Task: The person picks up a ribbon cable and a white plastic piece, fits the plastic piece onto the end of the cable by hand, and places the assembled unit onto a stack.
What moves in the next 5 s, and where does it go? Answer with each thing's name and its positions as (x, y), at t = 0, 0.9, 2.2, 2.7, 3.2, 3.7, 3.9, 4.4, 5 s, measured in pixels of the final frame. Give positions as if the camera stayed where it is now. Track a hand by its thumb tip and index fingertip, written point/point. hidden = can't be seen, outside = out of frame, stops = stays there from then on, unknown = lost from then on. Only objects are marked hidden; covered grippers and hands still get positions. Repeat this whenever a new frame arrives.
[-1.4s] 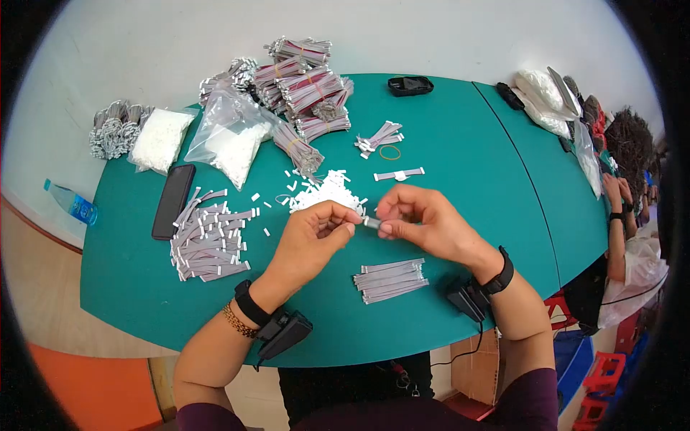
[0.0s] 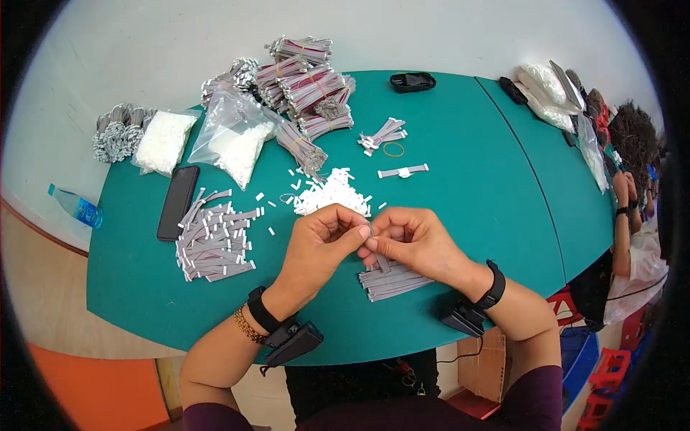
grey ribbon cable: (378, 256) (376, 221) (376, 222) (375, 223) (376, 224) stops
left hand: (368, 230)/(367, 228) (361, 224)/(367, 213) (354, 221)/(353, 215) (355, 221)/(366, 214) (366, 229)/(373, 226) (355, 222)/(363, 221) (356, 222)/(364, 220) (360, 226)/(370, 219) (362, 226)/(369, 221)
right hand: (372, 241)/(372, 243) (383, 224)/(384, 230) (384, 226)/(387, 233) (384, 227)/(387, 233) (383, 229)/(383, 237) (382, 231)/(386, 238) (381, 233)/(385, 241) stops

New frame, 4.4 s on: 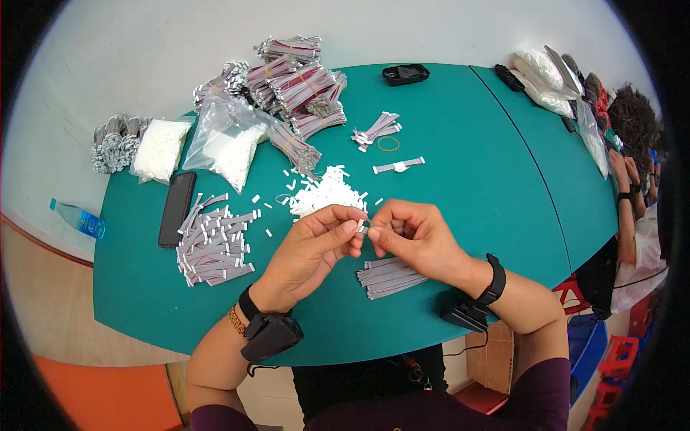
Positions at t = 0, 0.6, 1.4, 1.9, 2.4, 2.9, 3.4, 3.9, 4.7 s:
small white plastic connector: (360, 225) (361, 227) (363, 229) (364, 228) (366, 227) (366, 229) (370, 236) (364, 221) hidden
left hand: (353, 225)/(363, 217) (354, 225)/(362, 219) (357, 228)/(364, 222) (361, 230)/(367, 220) (361, 234)/(363, 222) (362, 234)/(367, 220) (365, 240)/(370, 227) (360, 228)/(362, 215) (362, 226)/(362, 221)

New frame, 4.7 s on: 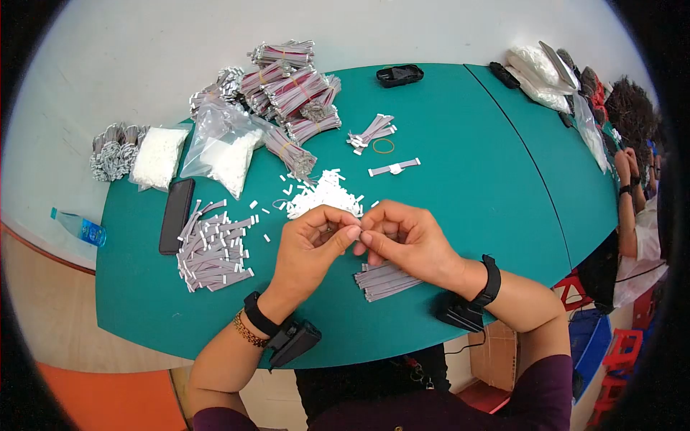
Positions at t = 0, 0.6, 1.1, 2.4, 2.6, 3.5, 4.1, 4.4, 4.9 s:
grey ribbon cable: (361, 232) (362, 233) (361, 232) (361, 241) (361, 242) (348, 209) (377, 234) (372, 252) (370, 246)
small white plastic connector: hidden hidden (359, 225) (359, 234) (364, 230) (390, 207) (386, 264) (385, 270) hidden
left hand: (357, 230)/(356, 225) (357, 229)/(356, 224) (354, 222)/(359, 224) (356, 229)/(354, 243) (358, 234)/(354, 244) (320, 202)/(316, 207) (365, 240)/(362, 233) (355, 230)/(355, 227) (354, 230)/(354, 228)
right hand: (367, 233)/(364, 237) (370, 232)/(369, 234) (370, 228)/(370, 235) (368, 239)/(371, 246) (367, 239)/(371, 247) (374, 213)/(373, 215) (375, 218)/(370, 222) (365, 236)/(362, 241) (365, 234)/(361, 238)

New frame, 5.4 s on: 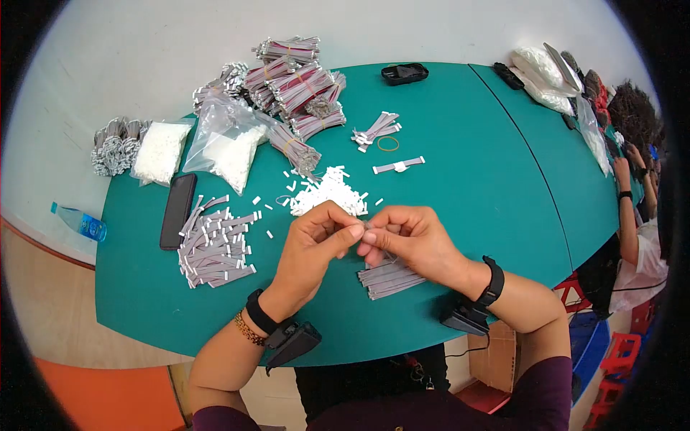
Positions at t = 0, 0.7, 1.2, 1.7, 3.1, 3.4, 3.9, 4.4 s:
grey ribbon cable: (369, 230) (373, 216) (369, 223) (368, 224) stops
small white plastic connector: hidden (323, 228) (348, 221) (356, 223) (358, 229) (359, 229) (360, 229) hidden
left hand: (359, 229)/(357, 230) (317, 230)/(313, 224) (347, 223)/(346, 220) (350, 226)/(358, 214) (353, 224)/(362, 220) stops
right hand: (368, 234)/(366, 241) (378, 219)/(380, 228) (376, 228)/(378, 235) (378, 227)/(379, 236) (373, 234)/(376, 242) stops

